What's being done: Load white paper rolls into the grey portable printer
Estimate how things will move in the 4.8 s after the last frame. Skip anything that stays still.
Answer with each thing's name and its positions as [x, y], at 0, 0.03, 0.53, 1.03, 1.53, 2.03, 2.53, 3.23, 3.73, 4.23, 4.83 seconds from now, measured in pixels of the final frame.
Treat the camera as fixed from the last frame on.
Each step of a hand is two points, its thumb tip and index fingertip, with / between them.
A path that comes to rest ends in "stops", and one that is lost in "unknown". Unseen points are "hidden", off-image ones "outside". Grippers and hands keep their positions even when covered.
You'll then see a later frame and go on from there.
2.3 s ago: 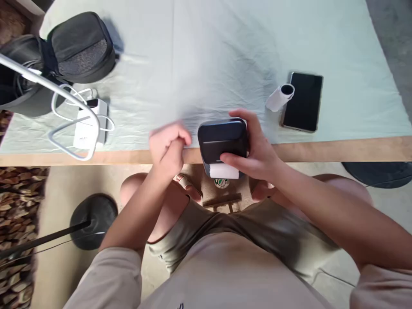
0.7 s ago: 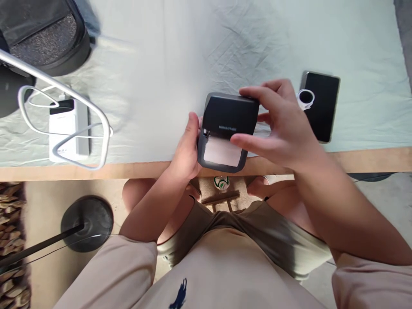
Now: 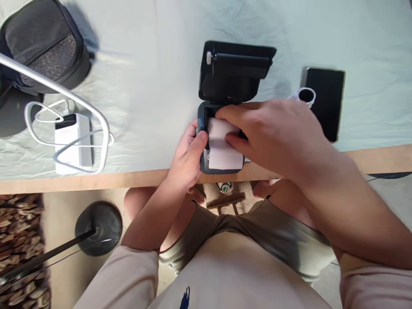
grey portable printer: [223, 129] [223, 129] [215, 122] [211, 118] [213, 120] [214, 121] [217, 125] [222, 127] [224, 135] [219, 143] [222, 140]
white paper roll with narrow core: [222, 140] [222, 140] [333, 83] [261, 135] stops
white paper roll with wide core: [304, 98] [304, 98] [304, 98] [304, 98] [295, 97] [322, 72] [224, 119] [221, 138] [228, 157] [222, 174] [225, 162]
left hand: [205, 121]/[212, 124] [206, 121]/[211, 125] [192, 113]/[206, 120] [188, 108]/[205, 116] [185, 109]/[206, 120] [188, 112]/[205, 121] [203, 118]/[208, 122] [227, 140]/[212, 124] [224, 158]/[211, 119] [218, 154]/[219, 127] [192, 118]/[216, 121]
right hand: [234, 130]/[228, 124] [233, 131]/[228, 124] [323, 82]/[286, 84] [256, 143]/[250, 129] [278, 110]/[287, 86] [308, 90]/[317, 57] [245, 128]/[213, 112] [223, 159]/[237, 156] [245, 118]/[238, 94] [222, 155]/[203, 133] [233, 150]/[212, 119]

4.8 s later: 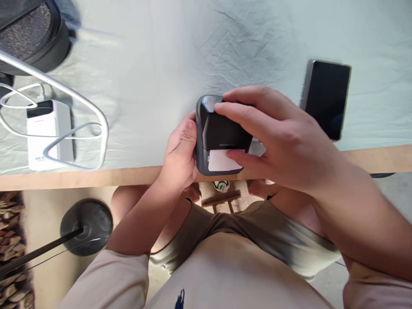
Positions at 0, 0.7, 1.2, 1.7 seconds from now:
grey portable printer: [222, 135] [224, 128] [229, 128] [223, 124]
white paper roll with wide core: [225, 160] [226, 133] [231, 139] [339, 58]
left hand: [189, 107]/[215, 113] [206, 115]/[214, 116] [210, 129]/[219, 116] [205, 115]/[213, 116]
right hand: [234, 146]/[211, 110] [262, 95]/[265, 111] [238, 135]/[232, 126] [317, 77]/[300, 29]

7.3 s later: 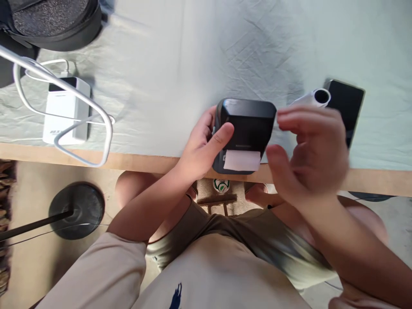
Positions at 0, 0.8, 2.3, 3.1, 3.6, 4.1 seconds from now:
grey portable printer: [243, 136] [242, 131] [244, 122] stops
white paper roll with narrow core: [242, 160] [241, 155] [331, 162] [286, 142] stops
white paper roll with wide core: [312, 101] [312, 101] [312, 101] [315, 104] [410, 111] hidden
left hand: [231, 122]/[234, 114] [215, 98]/[234, 106] [234, 113]/[236, 108] [234, 112]/[235, 106] [231, 123]/[237, 106] [230, 122]/[236, 108]
right hand: [260, 152]/[268, 122] [252, 146]/[264, 105] [303, 169]/[325, 158] [300, 103]/[315, 92] outside unknown

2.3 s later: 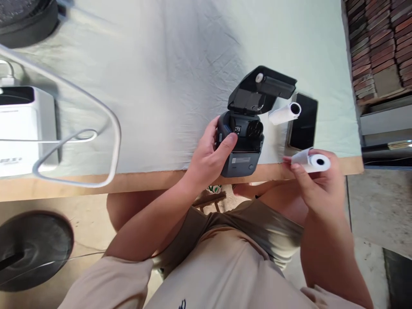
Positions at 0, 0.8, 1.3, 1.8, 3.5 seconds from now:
grey portable printer: [243, 133] [241, 135] [242, 134] [243, 135] [242, 147]
white paper roll with narrow core: [312, 161] [279, 148] stops
white paper roll with wide core: [285, 112] [287, 111] [347, 119] hidden [248, 169]
left hand: [240, 128]/[232, 118] [240, 128]/[233, 118] [236, 136]/[233, 117] [236, 136]/[233, 119] [237, 143]/[231, 120]
right hand: [288, 166]/[301, 155] [278, 111]/[286, 102] [367, 123]/[361, 109] unknown

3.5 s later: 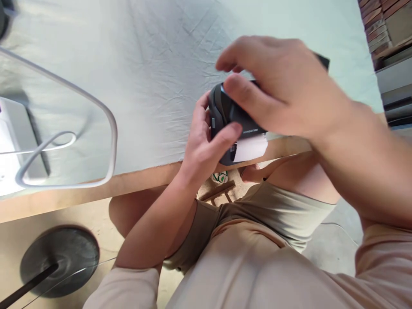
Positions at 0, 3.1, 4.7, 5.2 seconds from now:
grey portable printer: [238, 123] [237, 114] [235, 110] [237, 104]
white paper roll with narrow core: [281, 117] [281, 117] [281, 117] [304, 95]
white paper roll with wide core: [250, 148] [242, 116] [289, 66] [289, 66]
left hand: [229, 115]/[221, 94] [229, 108]/[213, 81] [224, 111]/[214, 88] [223, 114]/[219, 87]
right hand: [217, 81]/[212, 76] [283, 47]/[288, 42] unknown

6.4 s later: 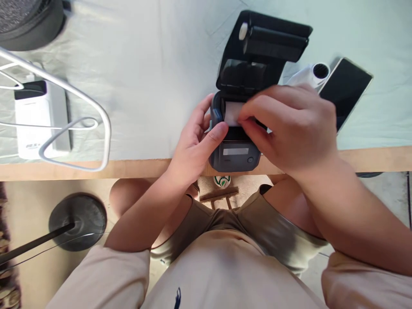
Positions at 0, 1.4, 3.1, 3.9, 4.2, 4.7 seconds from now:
grey portable printer: [237, 122] [245, 127] [251, 131] [244, 123] [239, 117] [237, 119]
white paper roll with narrow core: [234, 114] [245, 142] [254, 141] [347, 101] [340, 109] [286, 117]
left hand: [228, 115]/[220, 93] [246, 161]/[207, 80] [237, 120]/[245, 127] [223, 112]/[233, 121] [206, 112]/[231, 112] [200, 108]/[237, 120]
right hand: [249, 114]/[249, 122] [304, 101]/[309, 44] [237, 138]/[243, 102] [337, 118]/[334, 71] [301, 120]/[313, 101] [333, 76]/[333, 51]

